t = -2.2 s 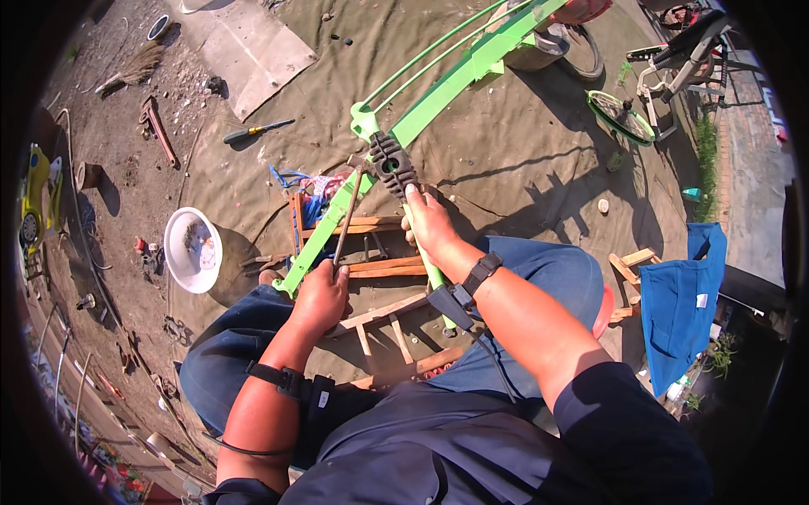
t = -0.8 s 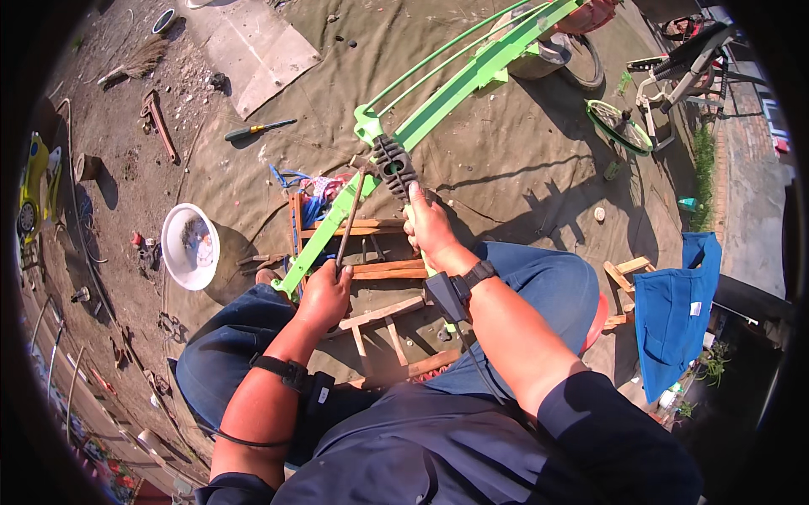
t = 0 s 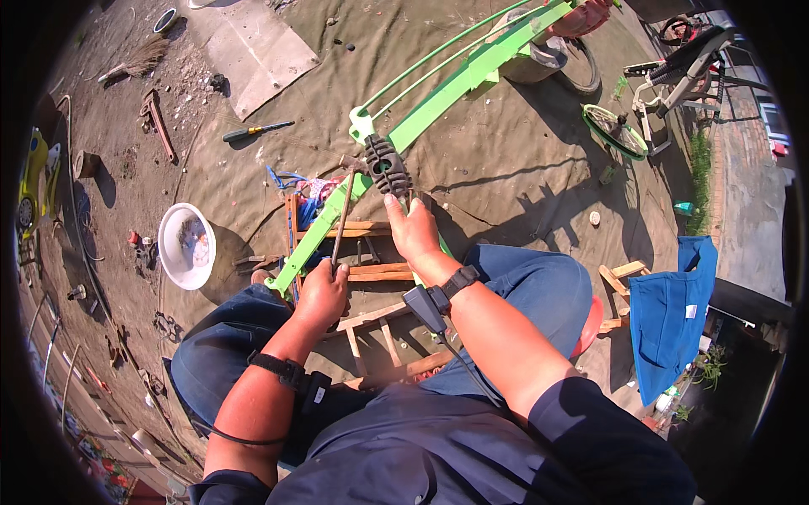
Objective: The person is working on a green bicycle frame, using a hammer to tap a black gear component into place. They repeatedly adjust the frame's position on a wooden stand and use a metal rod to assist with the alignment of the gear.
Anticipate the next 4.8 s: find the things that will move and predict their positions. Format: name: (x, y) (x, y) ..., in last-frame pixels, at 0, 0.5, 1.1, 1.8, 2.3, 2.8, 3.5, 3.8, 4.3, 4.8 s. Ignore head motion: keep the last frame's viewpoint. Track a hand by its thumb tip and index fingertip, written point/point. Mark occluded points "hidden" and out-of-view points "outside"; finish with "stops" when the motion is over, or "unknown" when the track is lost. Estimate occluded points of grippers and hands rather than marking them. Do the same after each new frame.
hammer with looped metal handle: (341, 223) (345, 221) (329, 216) (325, 212) (322, 209) (324, 212) (304, 215) (325, 213) (336, 206) (317, 211)
left hand: (347, 265)/(338, 278) (347, 265)/(339, 279) (339, 257)/(334, 270) (337, 256)/(333, 268) (334, 256)/(330, 269) (337, 253)/(335, 267) (318, 217)/(325, 219) (337, 225)/(346, 224) (339, 230)/(344, 235) (332, 231)/(336, 236)
right hand: (387, 197)/(405, 208) (385, 203)/(409, 213) (385, 211)/(392, 223) (391, 211)/(403, 218) (386, 210)/(394, 215) (393, 214)/(408, 225) (399, 232)/(415, 238) (400, 233)/(414, 239) (398, 225)/(411, 230) (390, 226)/(397, 235)

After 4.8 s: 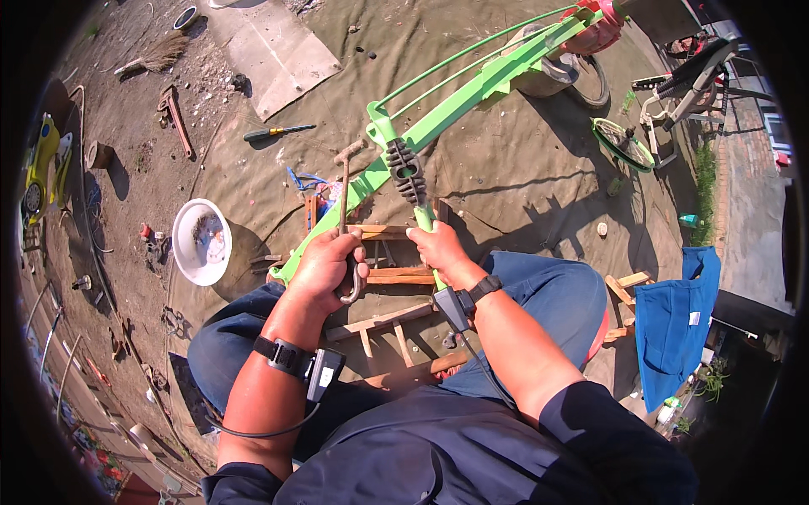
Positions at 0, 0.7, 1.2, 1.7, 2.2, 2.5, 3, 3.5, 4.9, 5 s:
green metal vehicle frame: (432, 125) (435, 120) (440, 121) (440, 121) (429, 117) (426, 124) (411, 142) (424, 150) stops
hammer with looped metal handle: (344, 211) (333, 215) (332, 219) (327, 226) (314, 224) (307, 213) (322, 215) (327, 242) (356, 267) (356, 267)
left hand: (358, 230)/(360, 236) (353, 237)/(353, 243) (351, 246)/(352, 251) (345, 255)/(346, 259) (334, 254)/(337, 254) (322, 248)/(321, 257) (336, 251)/(332, 264) (334, 279)/(327, 274) (400, 216)/(403, 208) (390, 196)/(389, 188)
right hand: (409, 229)/(415, 239) (412, 222)/(423, 228) (409, 231)/(417, 242) (421, 240)/(412, 255) (385, 227)/(375, 237) (365, 217)/(361, 227) (371, 222)/(371, 237) (445, 225)/(445, 215) (449, 246)/(451, 229) (450, 259)/(450, 241)

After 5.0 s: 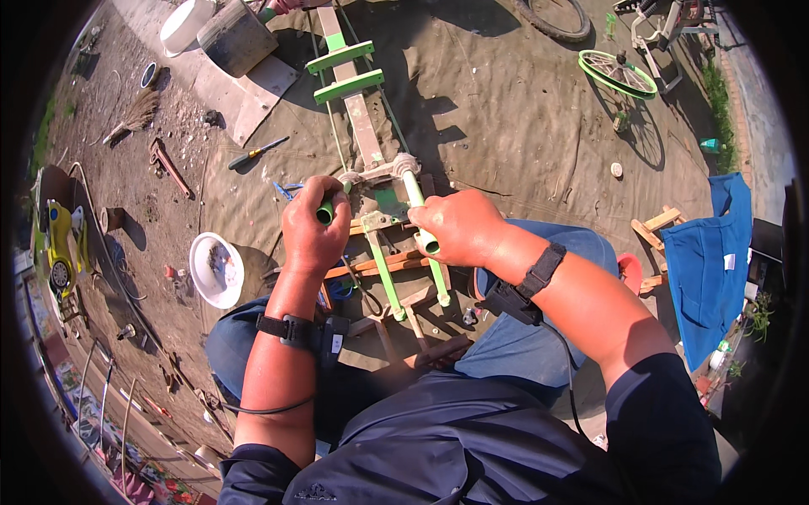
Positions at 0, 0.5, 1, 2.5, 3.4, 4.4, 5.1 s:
green metal vehicle frame: (367, 136) (362, 107) (370, 109) (349, 115) (346, 118) (339, 123) (336, 128)
left hand: (340, 196)/(336, 189) (324, 132)/(322, 127) (326, 183)/(325, 174) (251, 205)/(250, 193) (261, 199)/(262, 192) (336, 201)/(319, 182) (289, 203)/(295, 190)
right hand: (426, 242)/(422, 223) (422, 188)/(417, 165) (418, 194)/(410, 168) (453, 140)/(448, 149) (447, 185)/(444, 186) (427, 159)/(419, 161) (415, 162)/(418, 166)

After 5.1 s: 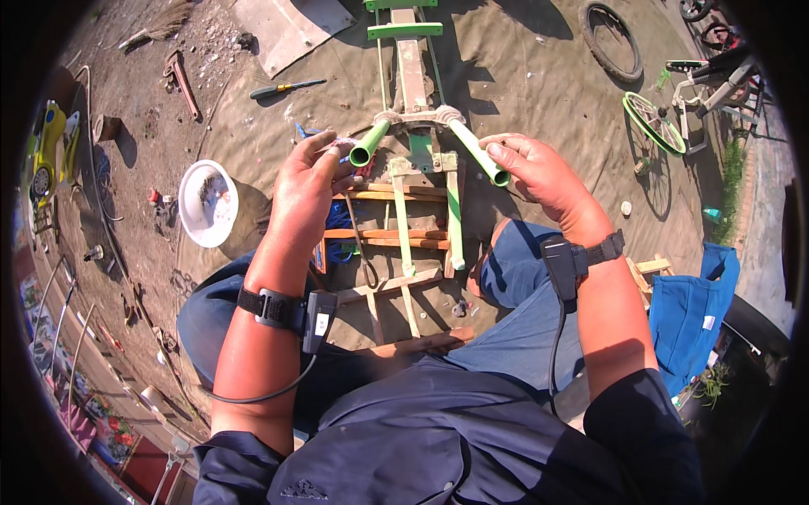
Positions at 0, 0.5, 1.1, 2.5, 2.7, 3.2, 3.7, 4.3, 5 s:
green metal vehicle frame: (413, 83) (416, 73) (428, 73) (404, 53) (399, 42) (380, 20) (391, 16) (437, 3) (459, 12)
left hand: (333, 147)/(338, 135) (386, 119)/(402, 129) (384, 118)/(408, 137) (409, 226)/(404, 234) (405, 220)/(401, 227) (390, 211)/(385, 220) (390, 217)/(388, 220) (402, 209)/(389, 198) (438, 174)/(432, 169)
right hand: (490, 146)/(482, 150) (493, 169)/(487, 151) (492, 188)/(489, 169) (445, 230)/(460, 229) (440, 223)/(454, 221) (425, 208)/(441, 203) (420, 214)/(433, 213) (405, 198)/(415, 211) (407, 208)/(417, 222)

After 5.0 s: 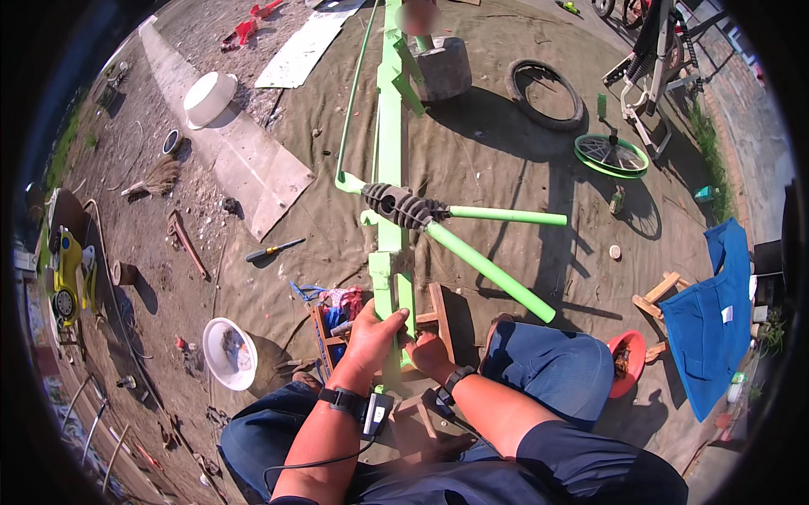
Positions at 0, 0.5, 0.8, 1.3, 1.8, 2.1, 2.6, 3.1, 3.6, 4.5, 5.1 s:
green metal vehicle frame: (389, 151) (399, 174) (405, 186) (419, 198) (415, 204) (416, 200) (417, 201) (416, 204) (419, 205) (411, 216) (411, 216)
hammer with looped metal handle: (343, 332) (343, 332) (343, 332) (343, 332) (343, 332) (343, 332) (343, 332) (343, 332) (343, 332) (351, 355) (358, 349)
thin metal rod: hidden hidden hidden hidden hidden hidden hidden hidden hidden (475, 237) (445, 259)
left hand: (405, 314)/(401, 309) (403, 328)/(398, 320) (400, 338)/(394, 331) (405, 345)/(395, 340) (405, 344)/(389, 335) (405, 345)/(389, 336) (405, 343)/(388, 337) (410, 341)/(390, 336) (266, 259)/(262, 261) (362, 372)/(360, 366) (354, 350)/(351, 349)
right hand: (400, 339)/(414, 347) (409, 327)/(416, 329) (445, 286)/(460, 268) (449, 306)/(465, 303) (443, 300)/(458, 289) (444, 296)/(455, 289) (444, 295)/(457, 285) (442, 291)/(458, 285) (440, 282)/(454, 269) (474, 204)/(460, 228) (449, 254)/(448, 257)

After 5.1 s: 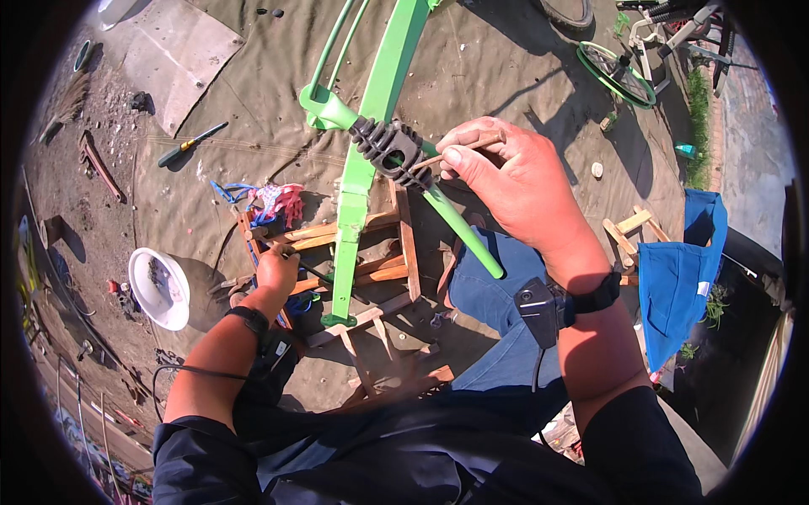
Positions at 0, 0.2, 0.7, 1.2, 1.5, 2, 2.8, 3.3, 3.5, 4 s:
hammer with looped metal handle: (301, 264) (294, 267) (192, 289) (226, 384) (244, 397) (301, 377) (346, 300) (341, 310) (331, 310) (288, 315)
thin metal rod: (445, 155) (434, 147) (412, 135) (404, 133) (402, 135) hidden hidden hidden hidden hidden
left hand: (296, 256)/(292, 254) (285, 253)/(284, 250) (186, 246)/(180, 236) (205, 323)/(194, 317) (231, 335)/(220, 329) (314, 361)/(315, 354) (339, 307)/(331, 312) (330, 311)/(324, 314) (326, 310)/(319, 314) (304, 312)/(303, 311)
right hand: (455, 150)/(449, 152) (437, 149)/(432, 143) (410, 140)/(410, 132) (402, 140)/(401, 134) (398, 142)/(399, 132) (381, 146)/(391, 136) (379, 144)/(385, 137) (376, 146)/(381, 138) (380, 144)/(387, 140) (395, 129)/(399, 126)

